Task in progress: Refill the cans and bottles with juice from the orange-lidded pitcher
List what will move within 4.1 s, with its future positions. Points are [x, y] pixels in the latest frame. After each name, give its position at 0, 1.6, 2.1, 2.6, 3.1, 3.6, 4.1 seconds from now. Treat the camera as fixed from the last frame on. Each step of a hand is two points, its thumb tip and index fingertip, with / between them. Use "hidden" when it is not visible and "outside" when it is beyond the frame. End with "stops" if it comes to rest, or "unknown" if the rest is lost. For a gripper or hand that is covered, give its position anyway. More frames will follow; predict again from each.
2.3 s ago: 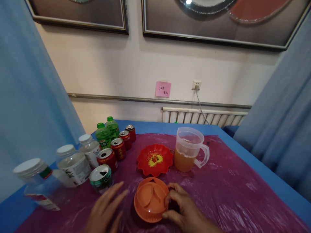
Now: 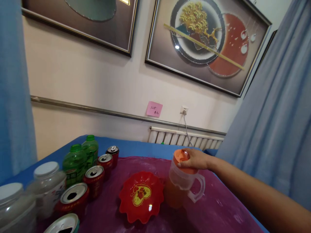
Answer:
orange pitcher lid: [185, 159] [193, 157] [194, 160] [200, 160] stops
clear plastic pitcher: [180, 182] [190, 175] [191, 177] [200, 176] stops
right hand: [178, 165]/[181, 154] [206, 152]/[207, 161] [210, 154]/[204, 161] [197, 181]/[190, 180] [196, 153]/[181, 167] [191, 148]/[180, 164] [194, 147]/[183, 163]

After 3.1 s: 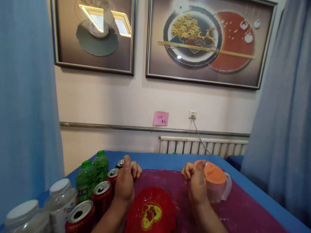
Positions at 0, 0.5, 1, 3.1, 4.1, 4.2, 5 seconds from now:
green soda can: outside outside outside hidden outside [115, 231] [152, 200]
clear plastic pitcher: [213, 188] [213, 188] [213, 188] [213, 188] [213, 188] [213, 188] [204, 196]
left hand: [127, 156]/[134, 179] [137, 155]/[138, 179] [145, 155]/[144, 178] unknown
right hand: [203, 164]/[189, 181] [199, 157]/[188, 177] [202, 156]/[191, 177] outside outside outside unknown

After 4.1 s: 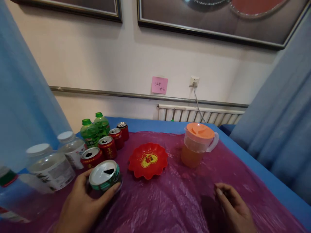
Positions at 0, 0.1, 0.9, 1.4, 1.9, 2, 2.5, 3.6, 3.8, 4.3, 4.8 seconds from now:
green soda can: [105, 179] [116, 168] [144, 150] [148, 154] [146, 154] [146, 154] [148, 156] [148, 158] stops
orange pitcher lid: [200, 131] [200, 131] [194, 131] [191, 132] [182, 133] [180, 133] [173, 139] [167, 143] [165, 145] stops
clear plastic pitcher: [195, 148] [195, 148] [191, 149] [188, 149] [184, 153] [182, 154] [179, 158] [175, 162] [174, 164] [175, 165] [177, 166]
left hand: [117, 179]/[102, 169] [126, 170]/[111, 160] [148, 152]/[144, 143] [152, 160]/[148, 146] [151, 161]/[147, 147] [151, 161]/[147, 147] [152, 165]/[150, 149] [153, 167]/[151, 151] [153, 168]/[151, 152] [155, 169]/[151, 153] [155, 170]/[151, 154]
right hand: [217, 190]/[217, 187] [217, 182]/[217, 177] unknown

